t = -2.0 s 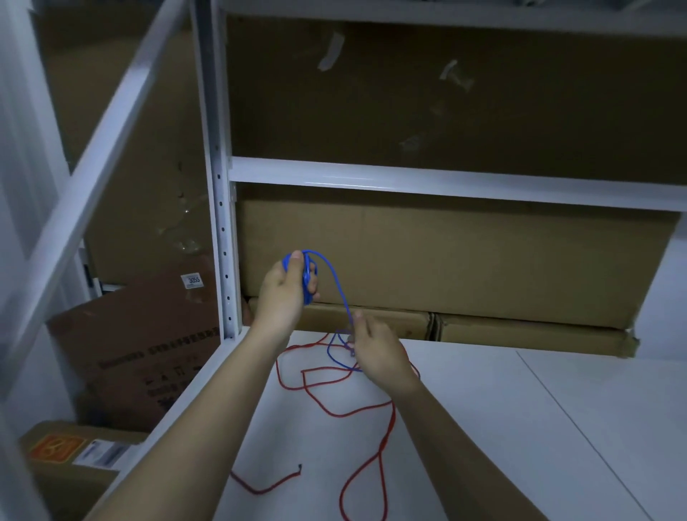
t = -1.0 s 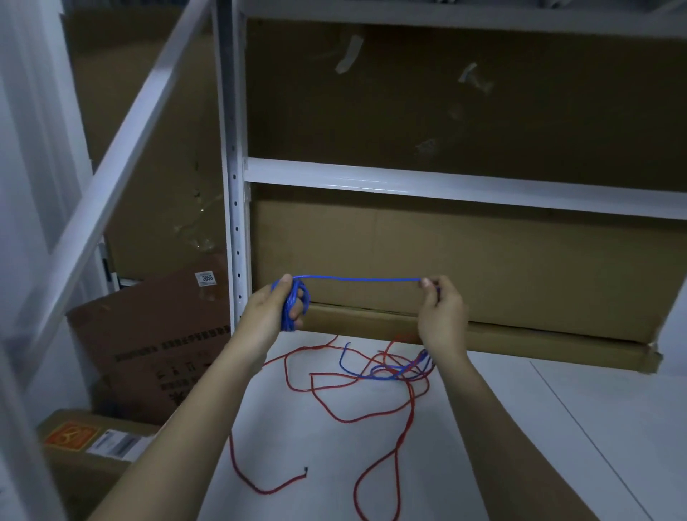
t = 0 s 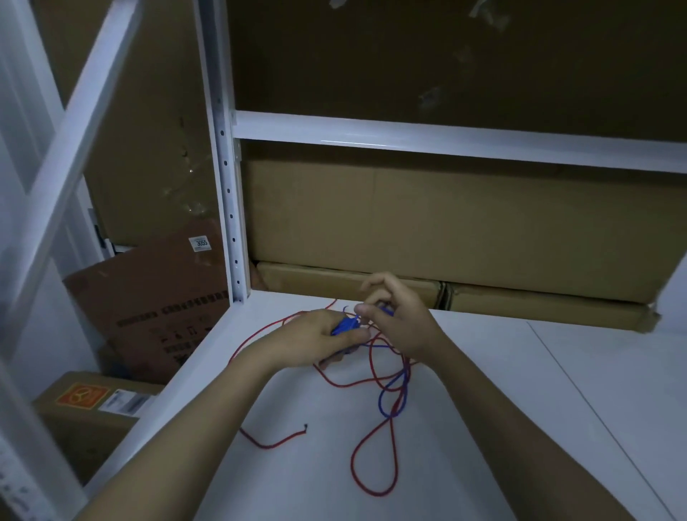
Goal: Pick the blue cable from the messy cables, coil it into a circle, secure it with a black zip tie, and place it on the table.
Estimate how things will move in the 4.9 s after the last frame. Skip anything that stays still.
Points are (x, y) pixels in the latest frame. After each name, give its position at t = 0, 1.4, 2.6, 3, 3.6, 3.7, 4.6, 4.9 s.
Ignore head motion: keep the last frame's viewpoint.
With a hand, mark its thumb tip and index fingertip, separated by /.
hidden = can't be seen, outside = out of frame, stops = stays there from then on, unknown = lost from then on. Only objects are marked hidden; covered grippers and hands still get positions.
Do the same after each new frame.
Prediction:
blue cable: (348, 325) (305, 233) (349, 317) (330, 313) (337, 243) (332, 244) (341, 286) (342, 259)
left hand: (367, 324)/(345, 348) (302, 214)/(318, 242) (368, 297)/(356, 325) (336, 283)/(328, 318) (342, 232)/(358, 247) (343, 243)/(352, 258) (349, 263)/(342, 296) (347, 235)/(349, 264)
right hand: (357, 304)/(360, 295) (350, 288)/(347, 269) (364, 310)/(374, 306) (386, 285)/(382, 296) (340, 311)/(339, 317) (343, 318)/(335, 330) (377, 291)/(375, 302) (400, 233)/(391, 242)

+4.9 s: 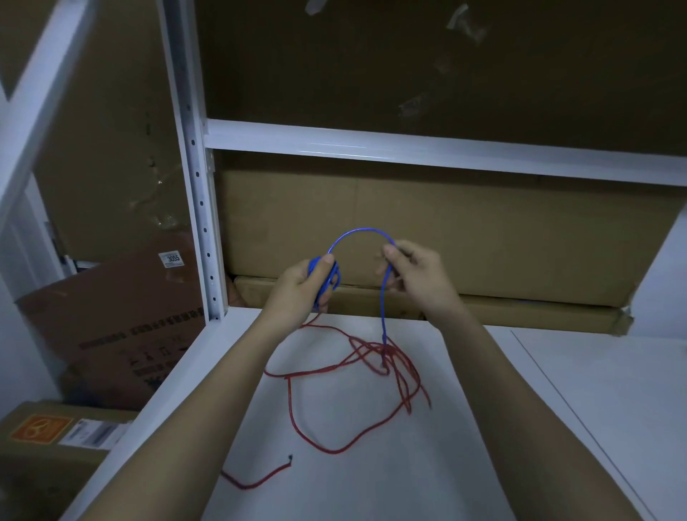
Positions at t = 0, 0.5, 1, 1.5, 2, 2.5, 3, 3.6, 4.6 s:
blue cable: (325, 278) (310, 265) (299, 298) (293, 309) (284, 316) (289, 339) (313, 367) (335, 370) outside
left hand: (331, 253)/(333, 283) (308, 238)/(318, 266) (300, 264)/(307, 298) (286, 270)/(294, 309) (272, 293)/(297, 307) (304, 344)/(301, 355) (307, 337)/(329, 361) (320, 325)/(329, 383) outside
right hand: (386, 249)/(376, 259) (405, 353)/(409, 364) (381, 309)/(393, 334) (373, 304)/(362, 305) (327, 382)/(313, 364) (320, 359)/(308, 354) (336, 314)/(325, 325) (356, 338)/(328, 344) outside

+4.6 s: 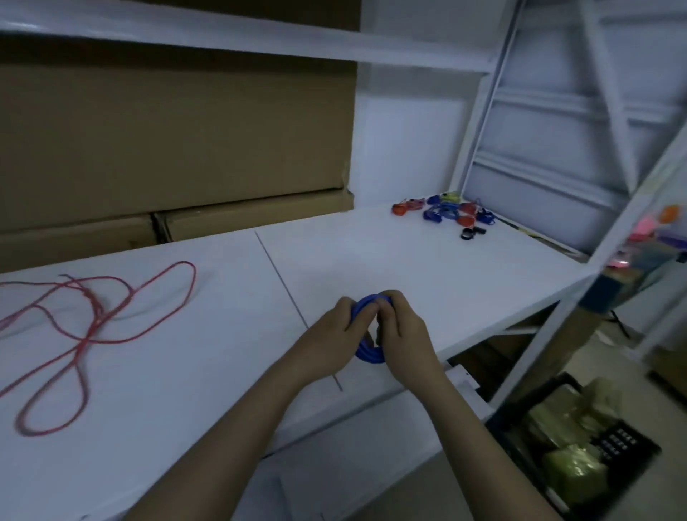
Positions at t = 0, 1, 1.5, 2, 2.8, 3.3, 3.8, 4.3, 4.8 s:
blue cable: (371, 328) (509, 244) (514, 224) (508, 219) (475, 244) (476, 241) (476, 232) (470, 242) (468, 242)
black cable tie: (480, 230) (480, 230) (483, 232) (481, 212) (461, 221) (456, 219) (452, 222) stops
left hand: (379, 300)/(371, 323) (515, 229)/(504, 244) (480, 231)/(480, 227) (479, 219)/(484, 211) (456, 223)/(460, 218) (450, 213)/(456, 208) (440, 224)/(442, 222) (437, 222)/(434, 226) (438, 222)/(438, 218)
right hand: (381, 301)/(367, 309) (512, 231)/(505, 234) (514, 210)/(511, 213) (503, 203)/(499, 208) (471, 230)/(456, 223) (471, 228)/(459, 224) (464, 218)/(462, 219) (457, 232)/(455, 232) (458, 230)/(453, 229)

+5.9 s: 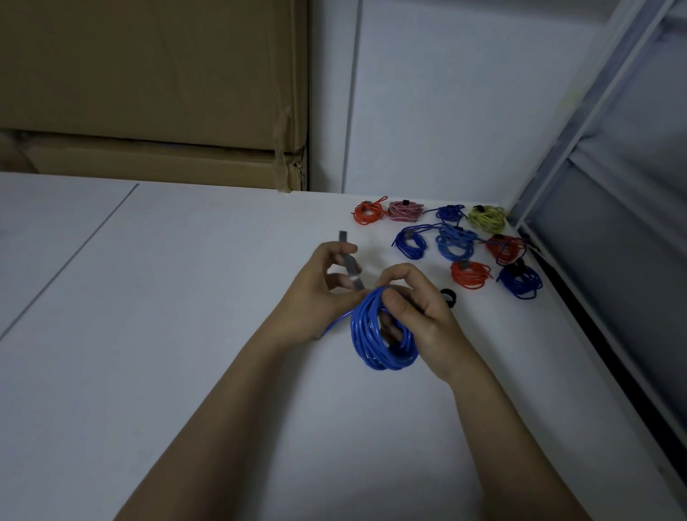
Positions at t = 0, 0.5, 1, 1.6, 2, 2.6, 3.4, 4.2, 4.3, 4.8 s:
black cable tie: (351, 265) (349, 274) (347, 276) (351, 280) (352, 277) (356, 274) (361, 279) (365, 273) (369, 265) (367, 264)
left hand: (371, 293)/(359, 251) (361, 296)/(365, 263) (364, 292)/(360, 266) (360, 300)/(361, 279) (361, 290)/(366, 278) (365, 284)/(369, 278) (370, 311)/(371, 276) (363, 255)/(373, 243) (373, 260)/(378, 240) (367, 262)/(357, 245)
right hand: (382, 293)/(376, 288) (389, 296)/(381, 294) (379, 296)/(372, 295) (376, 290)/(373, 288) (375, 287)/(374, 291) (381, 297)/(364, 273) (377, 292)/(372, 276) (372, 303)/(360, 283) (370, 301)/(363, 279) (372, 297)/(370, 273)

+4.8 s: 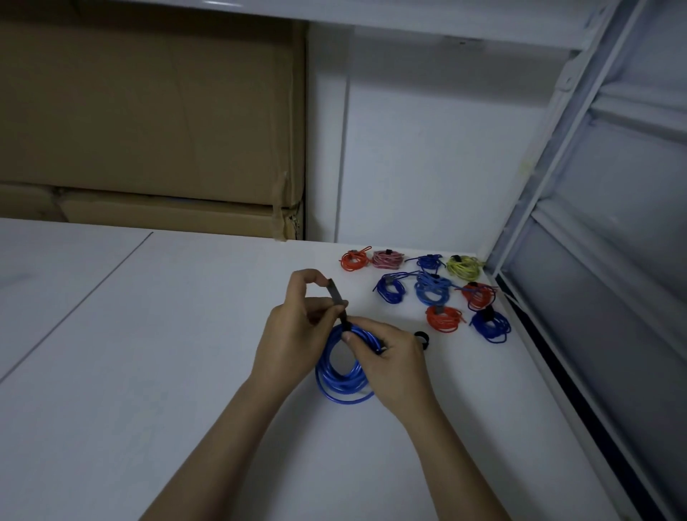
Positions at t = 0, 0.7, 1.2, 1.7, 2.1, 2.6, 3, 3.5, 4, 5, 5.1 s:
blue cable: (346, 364) (345, 371) (339, 372) (343, 362) (342, 364) (354, 377) (354, 376) (405, 400) (474, 390) (477, 371) (471, 368)
black cable tie: (340, 306) (346, 342) (334, 336) (336, 322) (335, 324) (341, 344) (337, 345) (392, 362) (469, 364) (480, 355) hidden
left hand: (340, 305)/(328, 290) (336, 338)/(332, 322) (335, 344)/(351, 302) (338, 329)/(358, 288) (338, 324)/(336, 282) (336, 325)/(339, 347) (328, 326)/(334, 334) (398, 372)/(399, 371) (469, 355)/(452, 369) (393, 367)/(395, 344) (354, 367)/(350, 341)
right hand: (346, 336)/(345, 315) (349, 339)/(337, 324) (340, 349)/(337, 318) (346, 328)/(337, 305) (341, 331)/(334, 313) (356, 351)/(344, 336) (353, 348)/(339, 338) (404, 365)/(396, 351) (478, 371)/(488, 350) (469, 364)/(508, 336) (448, 359)/(483, 321)

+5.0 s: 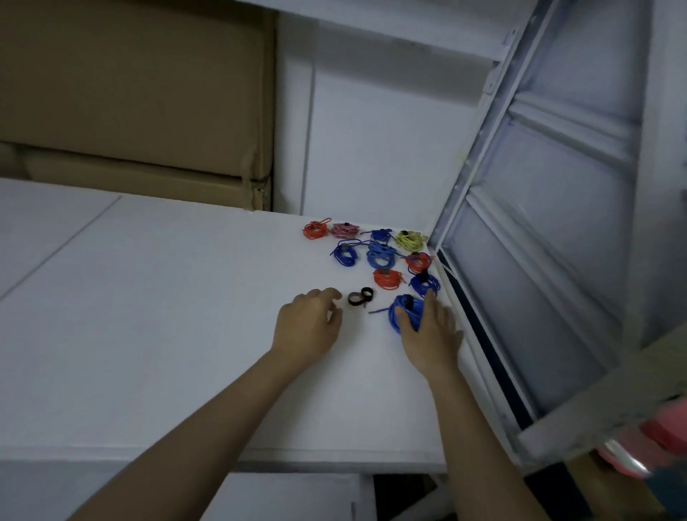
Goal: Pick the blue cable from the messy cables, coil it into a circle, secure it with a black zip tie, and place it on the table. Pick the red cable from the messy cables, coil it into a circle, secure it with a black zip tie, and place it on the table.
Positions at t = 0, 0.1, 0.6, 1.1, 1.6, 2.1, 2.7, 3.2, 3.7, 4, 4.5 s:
left hand: (337, 306)/(340, 291) (305, 305)/(303, 287) outside outside outside outside outside outside outside outside outside
right hand: (399, 308)/(432, 287) (382, 301)/(412, 273) (59, 279)/(69, 241) outside outside outside outside outside outside outside outside

